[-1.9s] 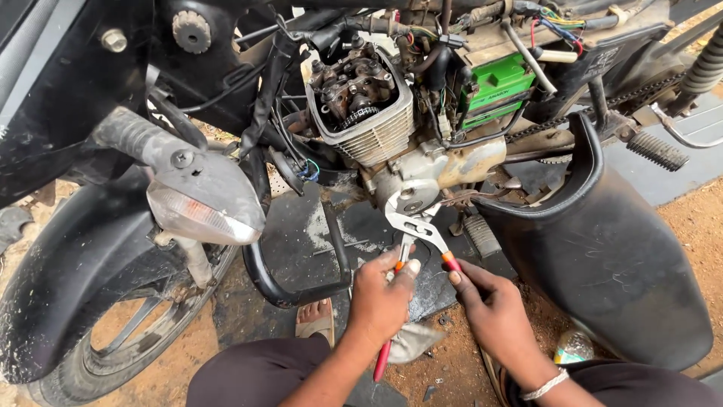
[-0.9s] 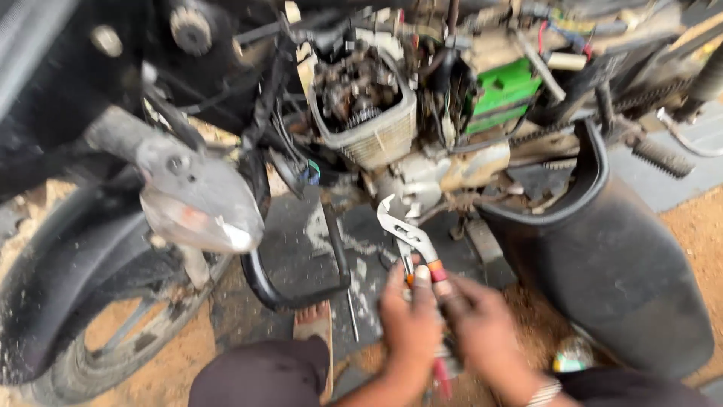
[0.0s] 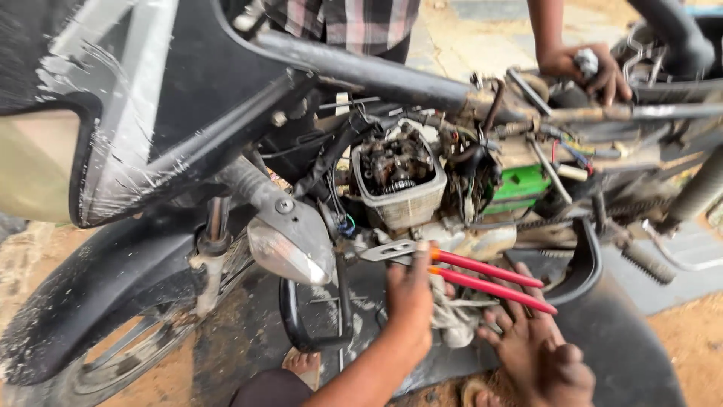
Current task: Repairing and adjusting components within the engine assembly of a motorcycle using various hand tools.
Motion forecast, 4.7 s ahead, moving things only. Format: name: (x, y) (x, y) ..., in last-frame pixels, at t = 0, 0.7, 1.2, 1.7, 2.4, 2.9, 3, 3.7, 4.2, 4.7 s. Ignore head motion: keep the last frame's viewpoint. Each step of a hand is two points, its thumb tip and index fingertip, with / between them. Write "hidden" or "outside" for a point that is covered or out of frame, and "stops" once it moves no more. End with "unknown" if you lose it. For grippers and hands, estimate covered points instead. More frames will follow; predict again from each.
red-handled groove-joint pliers: (445, 263) (473, 133) (442, 129) (415, 125) (402, 116) (406, 116) (403, 116) (375, 132) (377, 132) (355, 178)
left hand: (427, 245)/(444, 261) (394, 205)/(389, 196) (392, 197)/(383, 184) (388, 195)/(379, 181) (387, 200)/(372, 182) (387, 201)/(371, 181) (387, 201)/(371, 181) (386, 204)/(372, 182) (365, 204)/(358, 191) (354, 227)/(342, 213)
right hand: (579, 329)/(508, 269) (554, 75)/(538, 79) (489, 87)/(479, 83) (431, 89)/(422, 92) (418, 74)/(404, 86) (439, 80)/(423, 86) (432, 80)/(417, 88) (358, 68)/(378, 109) (350, 91)/(375, 131) (289, 220)/(294, 215)

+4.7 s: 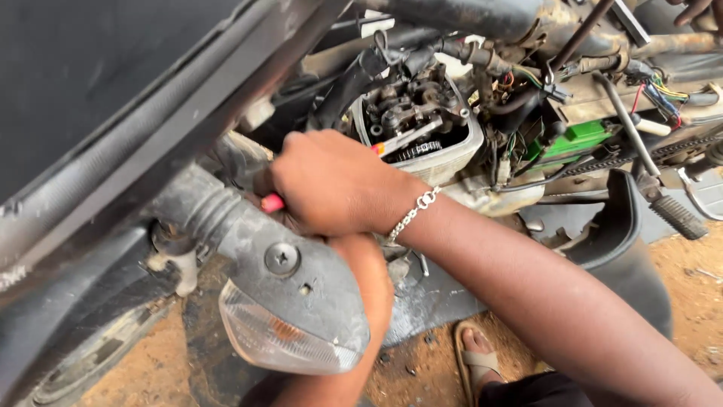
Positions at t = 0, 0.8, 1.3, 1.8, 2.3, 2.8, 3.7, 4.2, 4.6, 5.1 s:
red-handled groove-joint pliers: (373, 150) (574, 98) (578, 309) (589, 344) (609, 363) (579, 343) (590, 336) (616, 350) (653, 375) (648, 357)
left hand: (370, 216)/(355, 197) (410, 169)/(403, 142) (452, 160)/(427, 139) (461, 163)/(445, 141) (422, 143)/(412, 119) (372, 107)/(371, 108) (369, 112)/(371, 103) (449, 97)/(432, 84) (476, 97)/(458, 84) (481, 94)/(464, 85)
right hand: (281, 215)/(287, 207) (700, 63)/(639, 78) (581, 273)/(566, 261) (539, 310)/(527, 290) (539, 315)/(527, 294) (511, 314)/(500, 293) (521, 307)/(510, 286) (534, 319)/(523, 296) (558, 343)/(545, 325) (574, 341)/(553, 317)

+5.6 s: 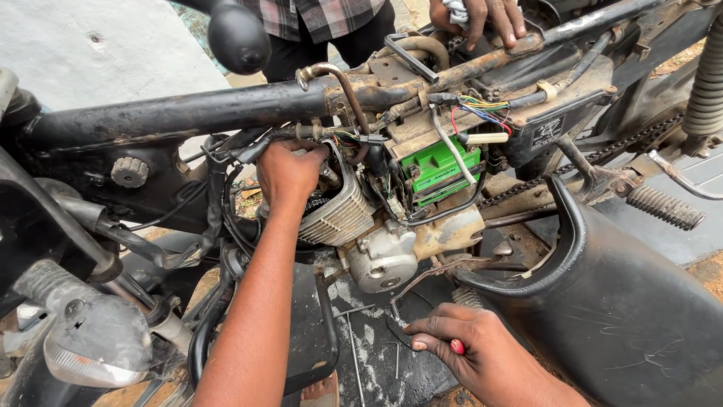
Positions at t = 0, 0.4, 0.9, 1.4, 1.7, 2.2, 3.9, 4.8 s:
red-handled groove-joint pliers: (456, 346) (449, 346) (419, 352) outside outside outside hidden outside
dirty white rag: hidden hidden hidden (310, 294) (397, 355) (370, 299) (393, 337) (384, 377)
left hand: (325, 151)/(317, 149) (325, 150)/(317, 151) (326, 153)/(314, 149) (322, 290)/(332, 274) (392, 383)/(408, 323) (386, 297)/(374, 284) (384, 337)/(390, 333) (382, 388)/(389, 365)
right hand: (417, 346)/(405, 329) (412, 344)/(400, 330) (391, 345)/(394, 341) (383, 395)/(387, 403) (401, 344)/(384, 347) (659, 377)/(655, 377) unknown

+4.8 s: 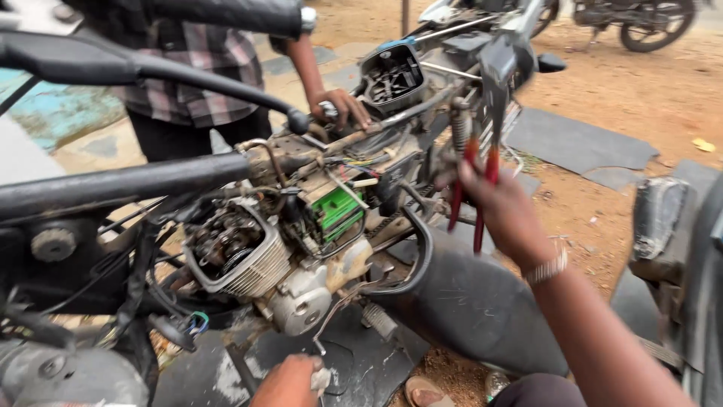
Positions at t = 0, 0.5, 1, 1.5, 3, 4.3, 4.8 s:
red-handled groove-joint pliers: (483, 147) (346, 361) (342, 342) (362, 323) (468, 287) (458, 313) (458, 312)
dirty white rag: (321, 381) (312, 352) (300, 343) (333, 353) (379, 338) (343, 287) (344, 285)
blue-handled screwdriver: hidden hidden hidden hidden (380, 305) (393, 299) (393, 297)
left hand: (322, 389)/(322, 371) (326, 331)/(332, 330) (311, 321)/(320, 336) (346, 333)/(344, 326) (388, 290)/(395, 286) (423, 298)/(401, 293) (417, 294)/(405, 301)
right hand: (463, 165)/(446, 170) (353, 374)/(350, 362) (352, 360)/(356, 358) (365, 330)/(360, 334) (451, 291)/(444, 288) (457, 314)/(449, 323) (455, 319)/(451, 325)

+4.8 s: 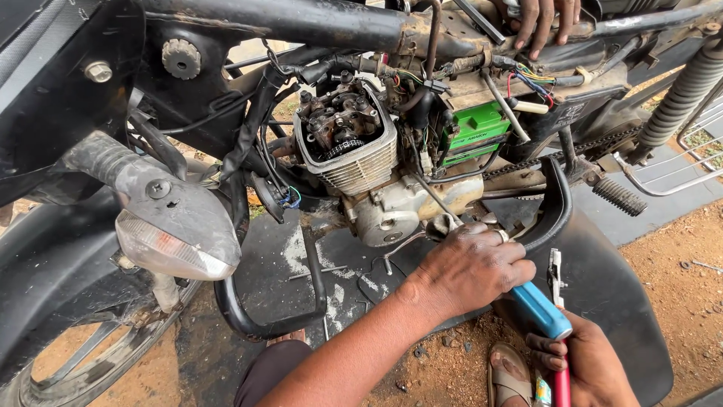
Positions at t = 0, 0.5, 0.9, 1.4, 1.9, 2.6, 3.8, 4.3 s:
red-handled groove-joint pliers: (558, 310) (565, 318) (565, 321) (564, 327) (563, 333) (565, 333) (568, 346) (579, 330)
dirty white rag: (444, 226) (450, 225) (454, 223) (457, 219) (458, 220) (457, 216) (464, 208) (468, 253)
blue-handled screwdriver: (497, 265) (496, 265) (505, 259) (514, 248) (521, 246) (522, 241) (540, 239) (544, 290)
left hand: (529, 275)/(510, 274) (512, 281)/(502, 281) (514, 275)/(506, 277) (523, 265)/(516, 268) (530, 263)/(520, 266) (529, 254)/(521, 261) (531, 237)/(518, 251) (548, 297)/(525, 302)
right hand: (547, 313)/(538, 316) (555, 313)/(541, 310) (555, 313)/(549, 322) (555, 320)/(555, 328) (552, 318)/(543, 324) (549, 317)/(545, 323) (523, 338)/(538, 333) (561, 330)/(561, 336)

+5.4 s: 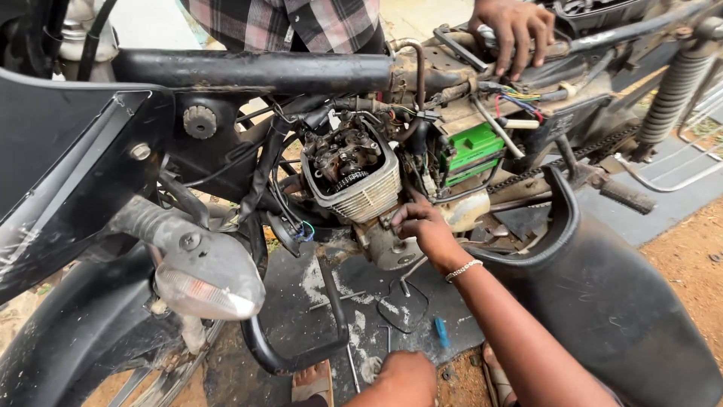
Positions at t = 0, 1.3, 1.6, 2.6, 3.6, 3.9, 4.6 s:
left hand: (423, 397)/(405, 386) outside/(420, 398) outside/(421, 397) outside/(430, 398) outside/(413, 399) outside/(416, 397) (441, 315)/(428, 263)
right hand: (402, 232)/(398, 229) (409, 228)/(408, 221) (407, 227)/(408, 216) (410, 232)/(411, 226) (400, 232)/(412, 192) (400, 233)/(408, 194) (426, 285)/(419, 293)

